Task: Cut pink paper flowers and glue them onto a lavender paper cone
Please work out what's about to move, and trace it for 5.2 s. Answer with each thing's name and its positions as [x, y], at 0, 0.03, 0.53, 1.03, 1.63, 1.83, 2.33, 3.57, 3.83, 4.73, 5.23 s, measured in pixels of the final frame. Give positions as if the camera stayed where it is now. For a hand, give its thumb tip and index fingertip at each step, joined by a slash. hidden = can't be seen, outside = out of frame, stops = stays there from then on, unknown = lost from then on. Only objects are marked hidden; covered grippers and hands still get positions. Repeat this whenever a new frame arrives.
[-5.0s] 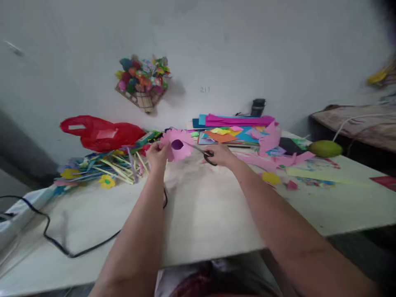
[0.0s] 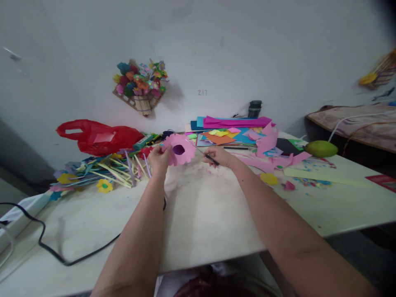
left hand: [170, 147]/[165, 152] [170, 147]/[165, 152] [170, 147]/[165, 152] [170, 147]/[165, 152] [170, 146]/[166, 150] [170, 146]/[165, 150] [169, 146]/[165, 150] [174, 149]/[170, 149] [174, 149]/[170, 149] [176, 150]/[171, 151] [180, 151]/[175, 151]
right hand: [201, 161]/[204, 159] [201, 161]/[204, 159] [201, 161]/[204, 159] [202, 161]/[204, 159] [202, 164]/[205, 160] [202, 164]/[205, 160] [204, 165]/[205, 158] [204, 161]/[206, 159] [206, 159]/[208, 160] [200, 157]/[204, 152] [196, 151]/[202, 147]

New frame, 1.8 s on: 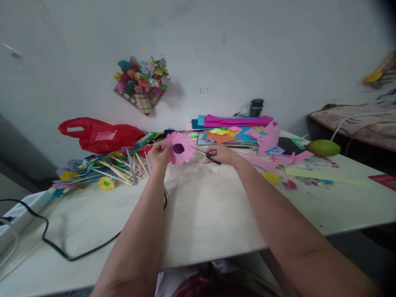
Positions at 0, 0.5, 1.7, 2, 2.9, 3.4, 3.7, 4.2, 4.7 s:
pink paper flower with purple center: [178, 148] [178, 149] [180, 148] [179, 148] [181, 149] [186, 151] [188, 158] stops
black-handled scissors: [206, 154] [206, 154] [208, 154] [210, 153] [208, 150] [206, 148] stops
left hand: [171, 144]/[166, 149] [171, 144]/[166, 148] [175, 147]/[171, 148] [175, 147]/[171, 147] [177, 148]/[172, 149] [181, 149]/[176, 149] [179, 144]/[166, 133] [189, 150]/[179, 139] [200, 156]/[197, 161]
right hand: [203, 163]/[206, 158] [205, 163]/[206, 157] [205, 160]/[207, 157] [207, 158]/[209, 159] [201, 156]/[205, 150] [197, 150]/[203, 146] stops

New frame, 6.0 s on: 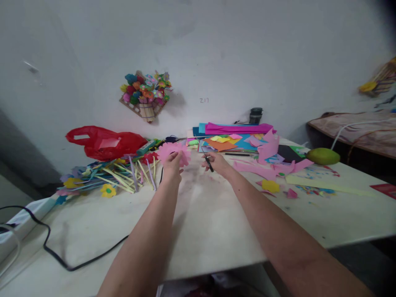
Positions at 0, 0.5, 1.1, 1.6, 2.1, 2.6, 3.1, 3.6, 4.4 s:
black-handled scissors: [207, 158] [210, 159] [212, 159] [208, 161] [207, 162] [203, 162] [202, 161] [200, 161] [199, 160]
left hand: [183, 149]/[180, 153] [187, 152]/[181, 148] [184, 152]/[181, 149] [186, 156]/[184, 153] [186, 153]/[184, 160] stops
right hand: [199, 164]/[203, 158] [204, 166]/[206, 161] [207, 165]/[208, 163] [205, 168]/[206, 163] [203, 170]/[205, 165] [202, 172]/[203, 164] [201, 170]/[202, 164] [199, 170]/[201, 163] [198, 168]/[200, 161]

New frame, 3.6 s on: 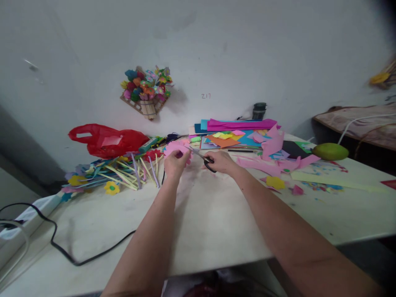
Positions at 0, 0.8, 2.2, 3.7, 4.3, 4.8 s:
black-handled scissors: [203, 158] [202, 157] [214, 157] stops
right hand: [202, 166]/[204, 160] [201, 165]/[202, 158] [210, 165]/[210, 161] [219, 165]/[215, 162] stops

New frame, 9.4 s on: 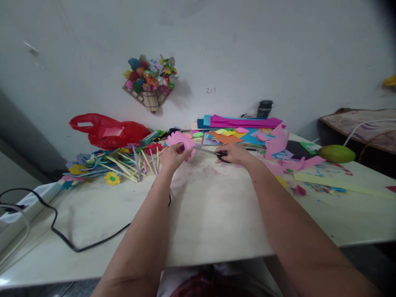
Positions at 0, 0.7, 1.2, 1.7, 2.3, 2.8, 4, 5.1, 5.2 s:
black-handled scissors: [214, 153] [214, 152] [214, 152] [217, 152] [218, 152] [211, 153] [205, 152] stops
right hand: [218, 159]/[214, 154] [217, 159]/[215, 154] [217, 159]/[214, 154] [218, 159]/[217, 153] [212, 157]/[214, 155] [207, 161]/[211, 158] [203, 162]/[207, 157] stops

